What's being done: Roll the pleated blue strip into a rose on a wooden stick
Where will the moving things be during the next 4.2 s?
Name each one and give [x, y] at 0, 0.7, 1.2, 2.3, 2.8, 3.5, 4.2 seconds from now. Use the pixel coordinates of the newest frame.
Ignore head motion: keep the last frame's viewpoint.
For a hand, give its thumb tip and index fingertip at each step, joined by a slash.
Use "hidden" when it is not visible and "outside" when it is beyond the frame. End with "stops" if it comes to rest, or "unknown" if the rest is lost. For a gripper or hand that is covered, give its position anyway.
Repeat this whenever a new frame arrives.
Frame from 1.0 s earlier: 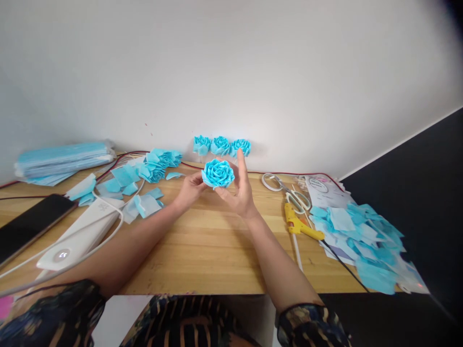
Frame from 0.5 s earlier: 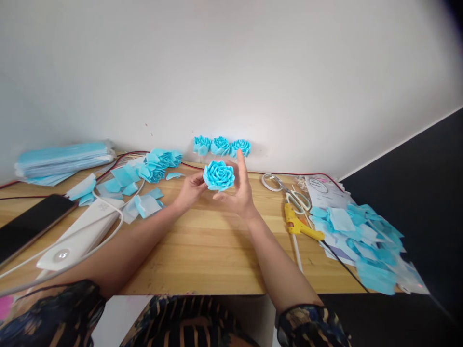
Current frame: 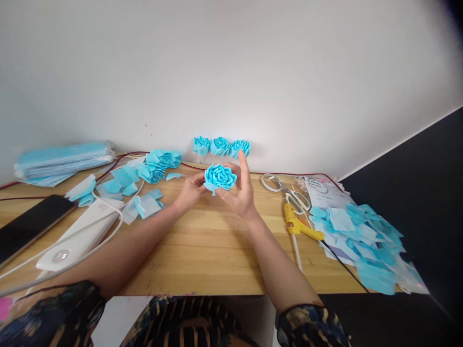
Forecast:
blue rose on a wooden stick: [220, 177] [216, 175] [215, 178] [218, 178] [221, 183] [213, 159] [219, 191]
left hand: [219, 186]/[215, 183] [215, 182]/[209, 180] [216, 183]/[209, 182] [219, 185]/[212, 185] [220, 189]/[212, 188] [215, 176]/[212, 180] [195, 201]/[198, 201]
right hand: [214, 191]/[237, 150] [230, 179]/[228, 169] [228, 180]/[223, 180] [222, 208]/[237, 146] [206, 198]/[235, 149] [244, 177]/[259, 143] [247, 168]/[259, 158]

